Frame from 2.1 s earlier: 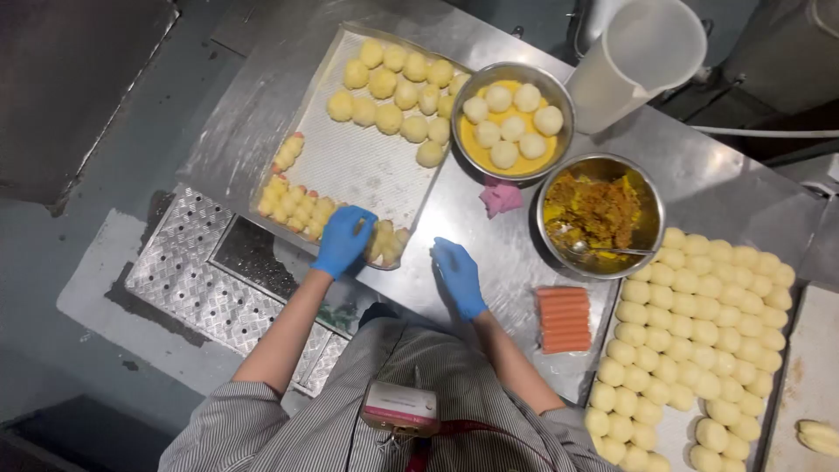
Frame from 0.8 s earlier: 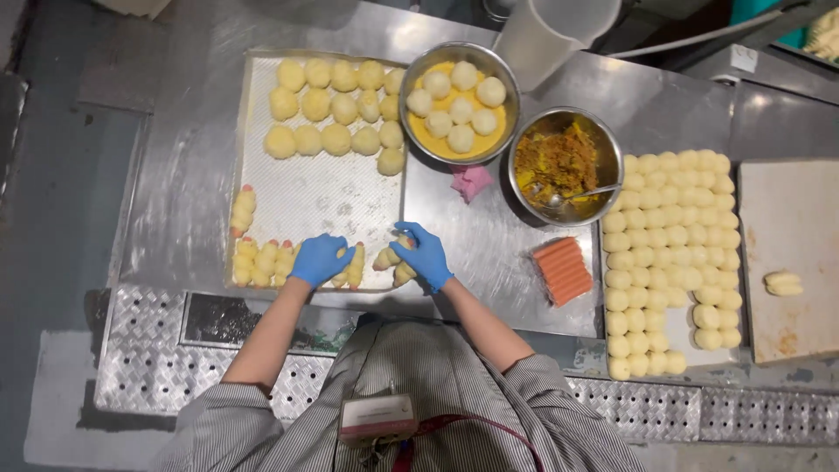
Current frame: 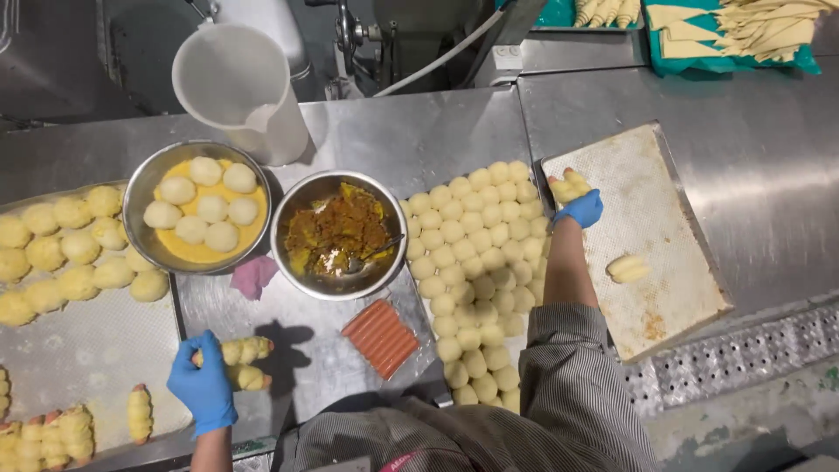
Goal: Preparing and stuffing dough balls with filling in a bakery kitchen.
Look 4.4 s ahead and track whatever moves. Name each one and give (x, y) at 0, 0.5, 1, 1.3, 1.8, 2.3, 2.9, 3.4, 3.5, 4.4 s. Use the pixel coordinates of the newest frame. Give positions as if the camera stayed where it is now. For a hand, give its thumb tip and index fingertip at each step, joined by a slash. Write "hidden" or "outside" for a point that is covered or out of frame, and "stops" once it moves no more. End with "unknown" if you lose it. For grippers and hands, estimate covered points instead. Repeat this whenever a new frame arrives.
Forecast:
pair of dough-wrapped sausages: (240, 363) (387, 331) (547, 216) (627, 168) (597, 165) hidden hidden hidden (587, 173) (587, 173)
pair of dough-wrapped sausages: hidden hidden hidden hidden hidden hidden (148, 424) (148, 433) (167, 411) (623, 188)
pair of dough-wrapped sausages: (39, 443) (39, 443) (39, 443) (39, 443) (39, 443) (39, 443) (63, 456) (83, 464) (85, 459) hidden
left hand: (206, 337)/(211, 347) (376, 296)/(375, 297) (570, 198)/(540, 184) (535, 210)/(524, 180) (331, 311)/(327, 306) outside (84, 452)/(48, 450) (114, 429)/(104, 431) (114, 433)/(97, 432) unknown
right hand: (596, 193)/(581, 188) (591, 189)/(603, 193) (555, 231)/(568, 205) (622, 175)/(644, 158) (605, 153)/(632, 140) (302, 307)/(287, 285) (133, 424)/(135, 388) (120, 439)/(138, 400) (155, 410)/(161, 389) (639, 190)/(648, 188)

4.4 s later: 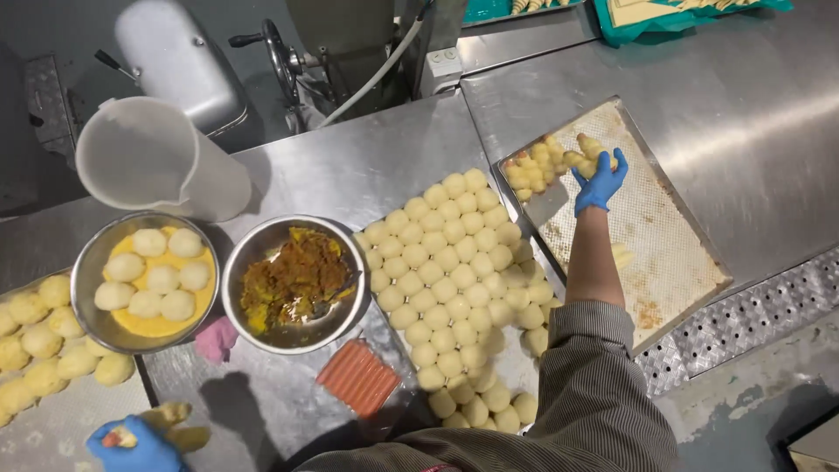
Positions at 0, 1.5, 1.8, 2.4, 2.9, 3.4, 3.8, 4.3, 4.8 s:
pair of dough-wrapped sausages: (586, 157) (579, 130) stops
dough-wrapped sausage: outside outside outside outside outside outside outside outside (347, 360)
dough-wrapped sausage: outside outside outside outside outside outside outside outside (321, 361)
right hand: (604, 156)/(615, 151) (632, 116)/(635, 112) (615, 109)/(623, 107) (616, 123)/(624, 115) (536, 177)/(569, 154) (296, 359)/(297, 333) (205, 446)/(184, 426) (247, 437)/(233, 417) (350, 363)/(344, 342)

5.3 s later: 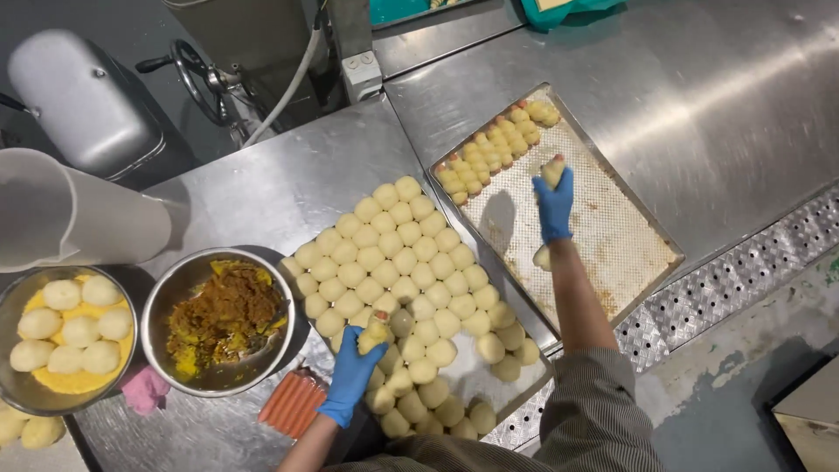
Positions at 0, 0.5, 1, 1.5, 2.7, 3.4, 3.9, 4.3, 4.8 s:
steel bowl of yellow crumbs: (63, 340) (63, 340) (63, 340) (63, 340) (63, 340) (63, 340) (63, 340) (63, 340) (27, 326)
dough-wrapped sausage: (553, 173) (559, 112) (551, 100) (531, 100) stops
dough-wrapped sausage: (375, 334) (379, 336) (380, 333) (385, 343) (481, 220) (433, 234) stops
left hand: (383, 344)/(368, 336) (389, 348)/(372, 340) (390, 348)/(373, 339) (395, 355)/(378, 339) (409, 342)/(397, 324) (288, 373)/(329, 351) outside outside (93, 379)/(92, 375)
right hand: (533, 180)/(544, 169) (553, 113)/(562, 107) (542, 118)/(549, 101) (510, 139)/(514, 132) (476, 228)/(491, 204) (311, 427)/(304, 384) (216, 455)/(210, 441) outside outside/(145, 471)

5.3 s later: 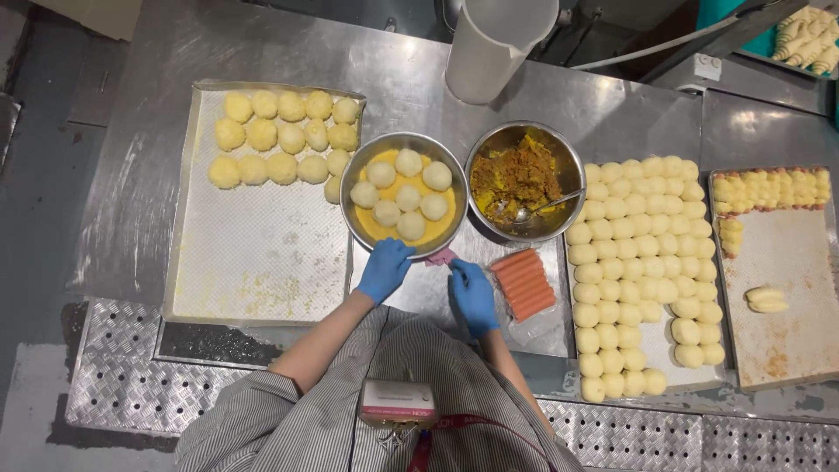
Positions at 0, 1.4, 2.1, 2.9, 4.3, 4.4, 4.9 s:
steel bowl of yellow crumbs: (404, 195) (416, 240) stops
pink cloth: (440, 257) (448, 301) stops
round dough ball: (433, 206) (444, 222) (436, 233) (434, 231) (312, 204) stops
round dough ball: (437, 176) (437, 176) (437, 176) (437, 176) (423, 227) (419, 236) (417, 231)
left hand: (409, 261)/(412, 252) (415, 268)/(406, 237) (411, 264)/(401, 234) (431, 253)/(417, 213) (366, 226)/(368, 204) stops
right hand: (453, 274)/(451, 262) (442, 220)/(442, 215) (416, 223)/(432, 221) (440, 213)/(435, 213) (418, 231)/(423, 214) (412, 229)/(424, 211) (413, 230)/(422, 218)

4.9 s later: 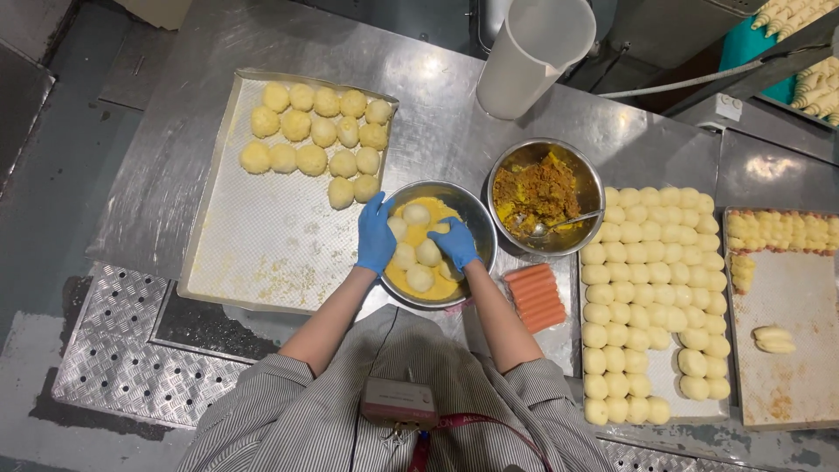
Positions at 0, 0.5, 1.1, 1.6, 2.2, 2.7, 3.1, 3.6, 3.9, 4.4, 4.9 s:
round dough ball: (440, 229) (401, 207) (313, 184) stops
round dough ball: (417, 215) (417, 215) (420, 219) (422, 223) (420, 221) (421, 231) (284, 191) (286, 177) stops
round dough ball: (429, 253) (429, 253) (429, 253) (429, 253) (429, 253) (429, 253) (422, 229) (430, 233) (431, 228) (433, 230) (390, 209)
left hand: (388, 223)/(391, 198) (407, 216)/(393, 187) (362, 201)/(345, 173) (384, 225)/(388, 203) (383, 223)/(389, 202) (423, 239)/(422, 216) (297, 185)/(277, 186) (329, 168)/(312, 152) (385, 212)/(391, 198) (406, 227)/(415, 206) (399, 219)/(387, 193)
right hand: (431, 233)/(441, 223) (432, 233)/(442, 203) (412, 228)/(419, 214) (414, 233)/(421, 221) (416, 232)/(419, 204) (434, 219)/(433, 215) (420, 248)/(409, 219) (425, 250)/(424, 221) (423, 238)/(428, 212) (424, 235)/(438, 210) (430, 254)/(426, 211)

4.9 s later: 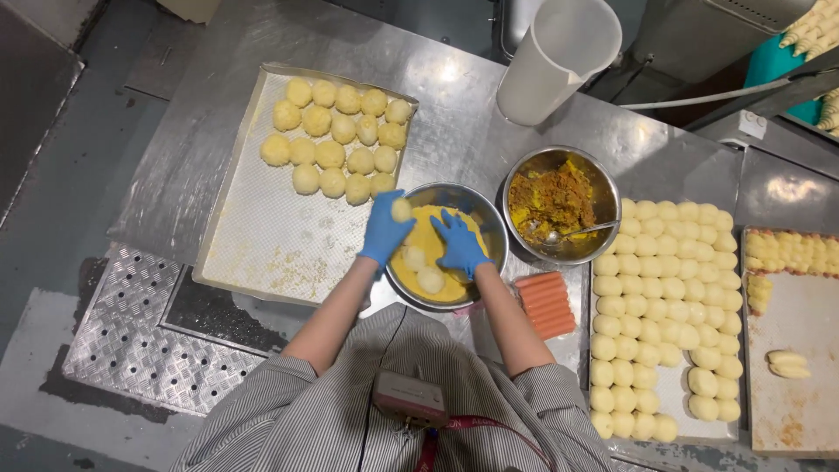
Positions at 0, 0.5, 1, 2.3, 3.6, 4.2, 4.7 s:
round dough ball: (401, 210) (275, 168) stops
round dough ball: (401, 229) (401, 229) (413, 217) (458, 230) (375, 205) stops
round dough ball: (413, 258) (413, 258) (413, 258) (413, 258) (413, 218) (354, 210) (349, 209)
round dough ball: (430, 279) (430, 279) (430, 279) (430, 279) (430, 279) (433, 246) (435, 228)
round dough ball: (460, 271) (460, 271) (460, 271) hidden hidden (438, 244) (451, 240)
left hand: (410, 220)/(399, 193) (289, 171)/(259, 159) (365, 195)/(353, 170) (378, 216)/(375, 194) (415, 223)/(418, 203) (366, 215)/(350, 193) (424, 231)/(434, 222)
right hand: (438, 256)/(436, 213) (418, 238)/(418, 218) (410, 231)/(417, 207) (436, 240)/(457, 205) (431, 237)/(437, 203) (423, 273)/(419, 240) (453, 249)/(450, 231)

